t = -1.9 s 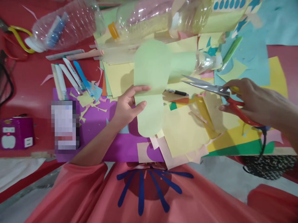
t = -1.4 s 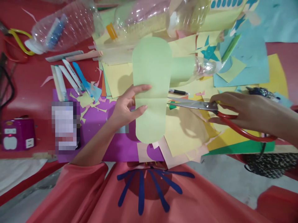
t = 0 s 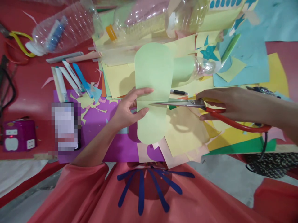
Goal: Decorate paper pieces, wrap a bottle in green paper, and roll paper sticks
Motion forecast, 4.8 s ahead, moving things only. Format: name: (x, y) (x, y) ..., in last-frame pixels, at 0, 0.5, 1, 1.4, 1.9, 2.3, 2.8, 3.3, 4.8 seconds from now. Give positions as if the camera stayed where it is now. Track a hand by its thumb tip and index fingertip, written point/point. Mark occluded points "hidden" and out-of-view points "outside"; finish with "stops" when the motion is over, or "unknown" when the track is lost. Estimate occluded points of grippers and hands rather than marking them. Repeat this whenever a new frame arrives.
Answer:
scissors with red and yellow handles: (207, 107) (209, 107) (207, 107) (208, 107) (202, 108) (198, 110) (199, 110) (192, 111) hidden
larger rounded light green paper piece: (154, 71) (154, 70) (155, 70) (156, 69) (158, 70) (160, 72) (160, 72) (159, 73) (148, 86)
smaller rounded light green paper piece: (151, 124) (151, 124) (152, 123) (152, 124) (153, 125) (153, 126) (153, 126) (153, 126) (155, 112)
left hand: (149, 110)/(152, 92) (150, 110)/(152, 92) (148, 110)/(152, 92) (148, 110)/(153, 92) (148, 112)/(155, 94) (150, 112)/(156, 95) (151, 113)/(156, 95) (151, 112)/(157, 95) (142, 97)/(144, 100)
right hand: (198, 118)/(194, 107) (199, 117)/(194, 106) (199, 116)/(195, 106) (201, 116)/(197, 109) (194, 116)/(187, 104) (187, 120)/(185, 109) (187, 119)/(187, 110) (181, 118)/(182, 109) unknown

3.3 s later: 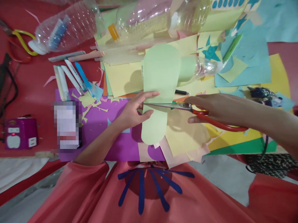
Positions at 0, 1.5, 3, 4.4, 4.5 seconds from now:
scissors with red and yellow handles: (194, 110) hidden (207, 82) stops
larger rounded light green paper piece: (161, 72) (150, 85) (157, 111) stops
smaller rounded light green paper piece: (154, 126) (156, 112) (138, 120) stops
black pen: (182, 92) (182, 92) (186, 83) (184, 80) (184, 80)
pale yellow paper sheet: (124, 79) (124, 79) (124, 79) (131, 68) (132, 67)
left hand: (152, 112)/(159, 94) (144, 96)/(146, 99) (143, 95)/(144, 94) (132, 88)/(132, 78) (132, 88)/(133, 78)

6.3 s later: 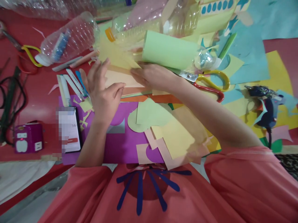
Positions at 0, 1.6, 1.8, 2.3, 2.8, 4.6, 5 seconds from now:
larger rounded light green paper piece: (154, 113) (154, 113) (154, 113) (154, 113) hidden (153, 110) (179, 90)
smaller rounded light green paper piece: (135, 122) (135, 122) (135, 122) (135, 122) hidden (137, 115) (163, 85)
large peach paper sheet: (125, 81) hidden hidden (110, 115) (146, 138) hidden (132, 135)
pale yellow paper sheet: (117, 55) (118, 55) (118, 61) (124, 75) stops
right hand: (134, 75)/(133, 78) (139, 74)/(128, 72) (141, 79)/(130, 75) (149, 113)/(141, 98) (175, 130)/(172, 127) (157, 111)/(149, 98) (181, 94)/(183, 73)

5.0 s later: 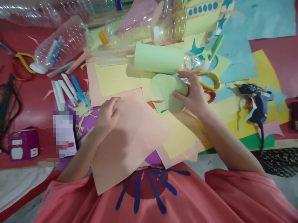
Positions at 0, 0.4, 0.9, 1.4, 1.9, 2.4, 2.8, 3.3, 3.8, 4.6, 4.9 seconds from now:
larger rounded light green paper piece: (171, 91) (200, 77) (206, 74) (183, 88) (183, 87) (199, 77) (212, 75) (217, 78) stops
smaller rounded light green paper piece: (157, 87) (176, 77) (177, 85) (153, 96) (151, 93) (151, 93) (151, 93) (161, 93) (158, 94) (155, 93) (155, 93)
black pen: (178, 90) (178, 90) (178, 90) (178, 90) (178, 90) (178, 90) (178, 90) (181, 91) (177, 90) (235, 66) (219, 77)
left hand: (115, 110)/(122, 102) (137, 105)/(145, 103) (158, 131)/(166, 116) (155, 132)/(161, 118) (158, 128)/(162, 115) (158, 127)/(159, 111) (157, 127)/(158, 112) (161, 126)/(165, 111) (161, 125)/(161, 111) stops
right hand: (174, 95)/(175, 75) (194, 87)/(206, 59) (218, 63)/(220, 80) (163, 108)/(156, 107) (164, 109)/(156, 101) (207, 81)/(192, 73) (184, 89)/(182, 88) (183, 93)/(190, 95) (173, 92)/(170, 87) (217, 72)/(203, 66) (230, 61)/(204, 73)

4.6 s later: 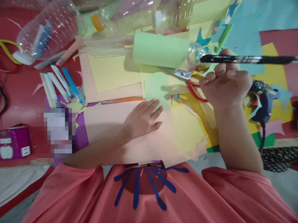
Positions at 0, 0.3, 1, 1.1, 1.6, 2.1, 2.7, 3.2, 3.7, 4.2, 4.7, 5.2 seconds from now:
smaller rounded light green paper piece: (157, 89) (157, 89) (157, 89) (157, 89) (157, 89) (157, 89) (157, 89) (157, 89) (157, 89) (157, 89) (148, 92) (154, 82)
black pen: (247, 59) (228, 72) (207, 78) (213, 71) (183, 84) (174, 90) (172, 91) (170, 92) (170, 92) (174, 93) (110, 71) (110, 71)
left hand: (160, 121)/(161, 108) (159, 121)/(161, 108) (161, 126)/(161, 108) (162, 126)/(162, 108) (162, 126)/(162, 108) (162, 126)/(161, 108) (162, 126)/(160, 110) (163, 126)/(161, 111) (162, 126)/(160, 111) (162, 126)/(161, 111) (163, 127)/(164, 111) (153, 111)/(151, 95)
right hand: (223, 67)/(208, 59) (240, 54)/(209, 67) (204, 72)/(214, 52) (217, 64)/(222, 57) (168, 70)/(154, 79) (162, 78)/(150, 83) (147, 93)/(157, 99) (147, 95)/(157, 100) (148, 95)/(157, 100) (147, 89)/(152, 94) (150, 91)/(147, 80) (168, 95)/(168, 95)

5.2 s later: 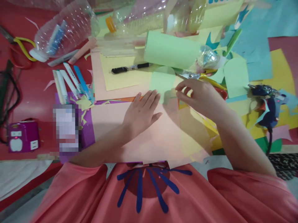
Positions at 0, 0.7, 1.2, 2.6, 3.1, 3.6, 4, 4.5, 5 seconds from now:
smaller rounded light green paper piece: (163, 82) (143, 66) stops
large peach paper sheet: (137, 131) (140, 130) (157, 112) (169, 130) (171, 126) (169, 127) (170, 119) (172, 114) (174, 116)
left hand: (159, 111)/(158, 95) (152, 105)/(151, 98) (140, 87)/(138, 93) (149, 103)/(150, 97) (145, 99)/(145, 96) (141, 99)/(146, 95) (148, 98)/(145, 90) (139, 94)/(148, 98) (149, 108)/(153, 101)
right hand: (175, 95)/(176, 95) (173, 109)/(176, 108) (191, 104)/(192, 98) (168, 86)/(161, 83) (153, 107)/(150, 99) (161, 104)/(164, 101) (182, 67)/(175, 67) (145, 118)/(136, 89) (150, 112)/(152, 92)

